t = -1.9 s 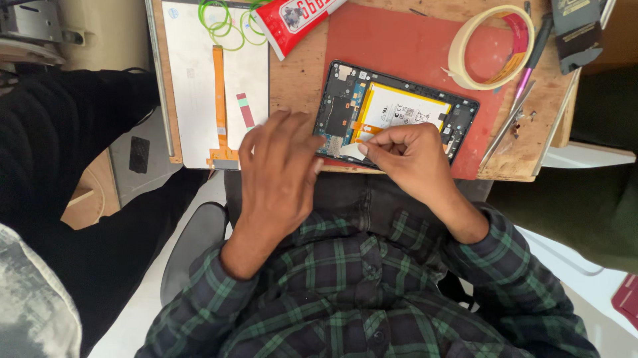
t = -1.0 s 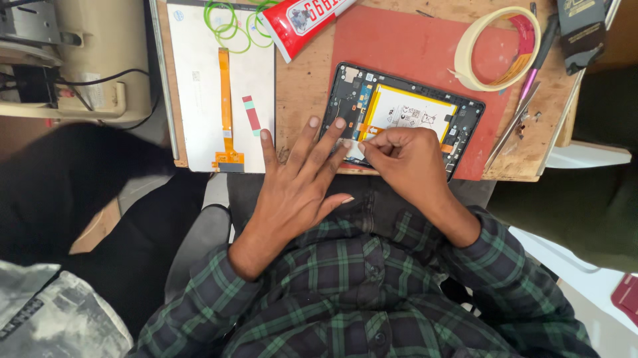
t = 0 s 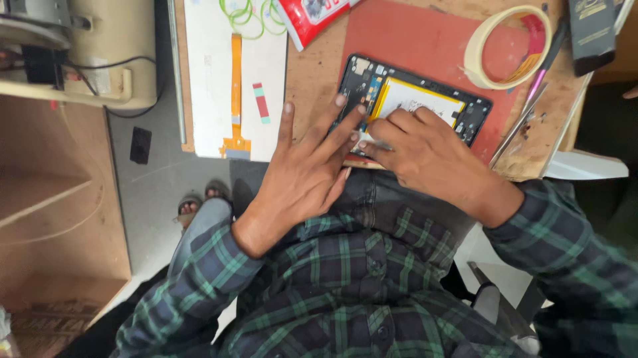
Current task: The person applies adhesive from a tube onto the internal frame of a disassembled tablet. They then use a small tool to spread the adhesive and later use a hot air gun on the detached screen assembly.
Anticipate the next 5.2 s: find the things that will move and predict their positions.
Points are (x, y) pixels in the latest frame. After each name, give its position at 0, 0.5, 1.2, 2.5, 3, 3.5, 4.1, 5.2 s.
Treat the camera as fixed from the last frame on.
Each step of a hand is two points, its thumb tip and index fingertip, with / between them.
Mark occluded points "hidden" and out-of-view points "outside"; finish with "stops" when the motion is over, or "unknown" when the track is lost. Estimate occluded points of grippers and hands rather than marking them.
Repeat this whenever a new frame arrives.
tablet screen assembly with orange flex cable: (236, 78) (236, 78) (236, 78) (236, 78) (237, 81) (247, 91) (263, 183) (230, 137)
small piece of masking tape: (361, 145) (359, 150) (356, 152) (338, 158) stops
left hand: (344, 180)/(349, 143) (351, 190)/(344, 160) (338, 175)/(344, 138) (320, 166)/(314, 132) (207, 151)/(209, 176) (214, 161)/(218, 169) (180, 182)/(157, 129) (219, 224)/(245, 105)
right hand: (390, 164)/(370, 149) (388, 152)/(368, 139) (400, 157)/(363, 144) (376, 165)/(347, 150) (281, 210)/(271, 202) (273, 192)/(261, 177) (296, 209)/(277, 184) (376, 159)/(365, 134)

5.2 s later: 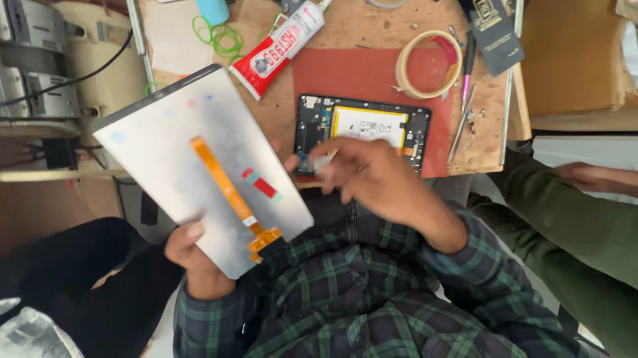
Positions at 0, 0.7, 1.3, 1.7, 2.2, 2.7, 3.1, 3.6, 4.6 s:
tablet screen assembly with orange flex cable: (207, 169) (88, 187) (94, 185) (86, 187) (49, 214) (53, 215) (59, 211) (65, 209) (75, 206)
blue rotary tool with metal rod: hidden hidden outside (207, 72) (290, 226) (284, 229) (286, 230) (286, 230) (284, 239)
left hand: (197, 229)/(215, 139) (35, 241)/(74, 143) (51, 235)/(96, 137) (31, 243)/(78, 141) outside/(24, 166) outside/(31, 167) (3, 266)/(38, 162) (8, 262)/(42, 160) (26, 255)/(50, 159)
right hand: (333, 169)/(322, 151) outside outside (191, 54)/outside (288, 231)/(272, 191) (284, 234)/(265, 195) (285, 235)/(267, 196) (284, 236)/(266, 196) (284, 244)/(259, 207)

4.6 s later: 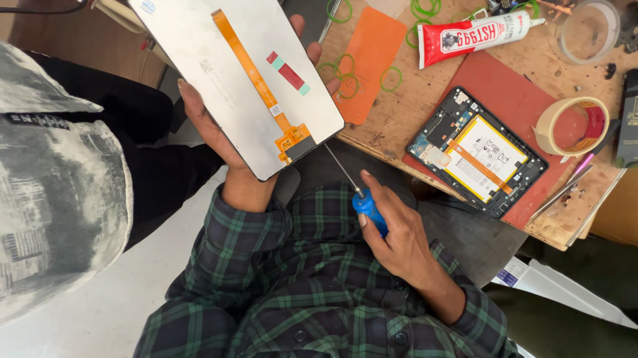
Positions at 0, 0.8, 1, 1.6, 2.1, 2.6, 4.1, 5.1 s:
tablet screen assembly with orange flex cable: (242, 73) (244, 74) (244, 73) (246, 73) (241, 74) (241, 75) (237, 78) (229, 76)
blue rotary tool with metal rod: (369, 211) (367, 211) (365, 211) (369, 211) (360, 215) (355, 218) (349, 226) (338, 216)
left hand: (178, 87)/(248, 19) (180, 87)/(251, 19) (178, 87)/(249, 16) (180, 86)/(253, 18) (180, 89)/(246, 18) (183, 90)/(243, 18) (195, 100)/(236, 32) (187, 118)/(229, 35)
right hand: (362, 216)/(366, 172) (361, 216)/(364, 173) (360, 217)/(361, 173) (361, 216)/(364, 173) (353, 222)/(354, 178) (351, 226)/(349, 181) (345, 232)/(339, 188) (335, 225)/(329, 177)

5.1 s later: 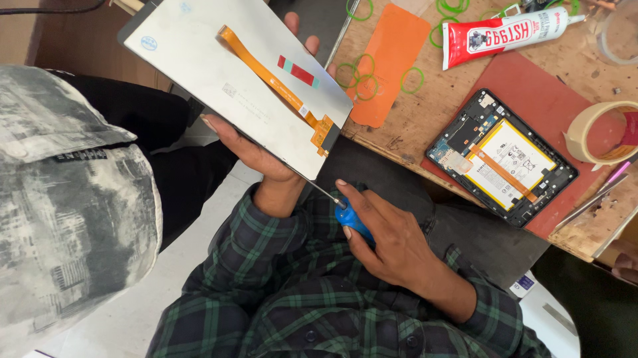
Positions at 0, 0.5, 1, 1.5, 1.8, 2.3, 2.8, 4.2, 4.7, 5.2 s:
tablet screen assembly with orange flex cable: (242, 78) (250, 74) (254, 76) (261, 75) (260, 73) (295, 75) (370, 140) (412, 211) (412, 212) (407, 207)
blue rotary tool with metal rod: (352, 220) (339, 207) (326, 201) (332, 204) (326, 204) (425, 180) (537, 187) (524, 147) (519, 134) (526, 138)
left hand: (201, 121)/(242, 34) (207, 124)/(251, 36) (212, 121)/(257, 39) (215, 122)/(256, 38) (215, 116)/(258, 37) (224, 116)/(316, 31) (295, 148)/(367, 120) (396, 202)/(431, 210) (398, 199)/(432, 212) (390, 197)/(424, 208)
right hand: (349, 229)/(343, 180) (335, 220)/(332, 164) (323, 215)/(321, 152) (328, 219)/(327, 158) (322, 220)/(318, 158) (416, 189)/(434, 134) (520, 191)/(562, 134) (475, 165)/(505, 124) (471, 157)/(502, 110) (478, 162)/(503, 120)

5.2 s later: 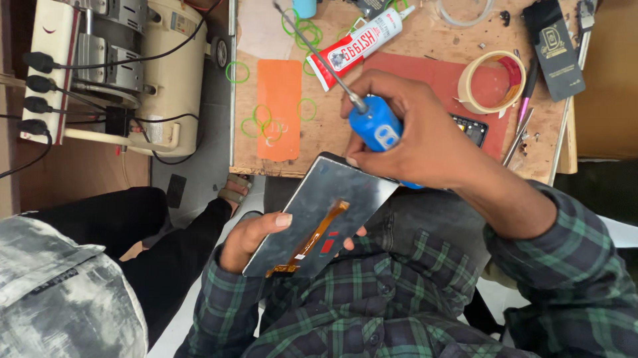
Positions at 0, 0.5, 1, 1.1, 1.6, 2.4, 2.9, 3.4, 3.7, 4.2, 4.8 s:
tablet screen assembly with orange flex cable: (321, 219) (320, 221) (318, 224) (317, 223) (318, 219) (317, 220) (318, 212) (319, 210) (320, 210) (319, 209) (308, 222)
blue rotary tool with metal rod: (377, 125) (394, 138) (362, 167) (365, 165) (389, 140) (365, 158) (439, 120) (406, 160) (395, 163) (426, 143) (385, 163)
left hand: (288, 220)/(347, 211) (285, 215)/(348, 210) (296, 217)/(351, 209) (296, 217)/(350, 211) (295, 216)/(349, 210) (298, 213)/(348, 203) (285, 209)/(344, 205) (287, 205)/(348, 202) (292, 208)/(347, 202) (281, 205)/(345, 198) (281, 212)/(343, 206)
right hand: (354, 159)/(351, 120) (367, 164)/(366, 126) (354, 180)/(346, 143) (355, 178)/(349, 143) (378, 160)/(370, 118) (349, 168)/(343, 140) (408, 127)/(416, 113) (379, 165)/(379, 145) (382, 176)/(375, 148) (392, 153)/(397, 132) (376, 179)/(369, 148)

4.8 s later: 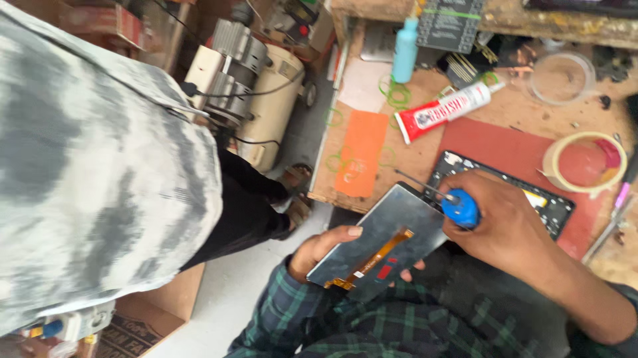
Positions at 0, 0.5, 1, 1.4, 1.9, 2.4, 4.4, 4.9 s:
tablet screen assembly with orange flex cable: (379, 244) (365, 231) (380, 240) (368, 292) (365, 297) (365, 288) (350, 250) (353, 243)
blue rotary tool with metal rod: (461, 208) (523, 224) (552, 255) (564, 333) (553, 350) (576, 336) hidden hidden
left hand: (359, 228)/(412, 238) (334, 210)/(406, 220) (339, 213)/(406, 216) (372, 253)/(407, 309) (377, 266)/(398, 326) (368, 252)/(400, 303) (326, 224)/(388, 240) (320, 217)/(385, 224)
right hand: (449, 221)/(447, 190) (488, 220)/(497, 200) (537, 267)/(534, 207) (581, 349)/(537, 296) outside/(527, 312) (587, 355)/(547, 298) (381, 28)/(374, 13) (443, 209)/(433, 198)

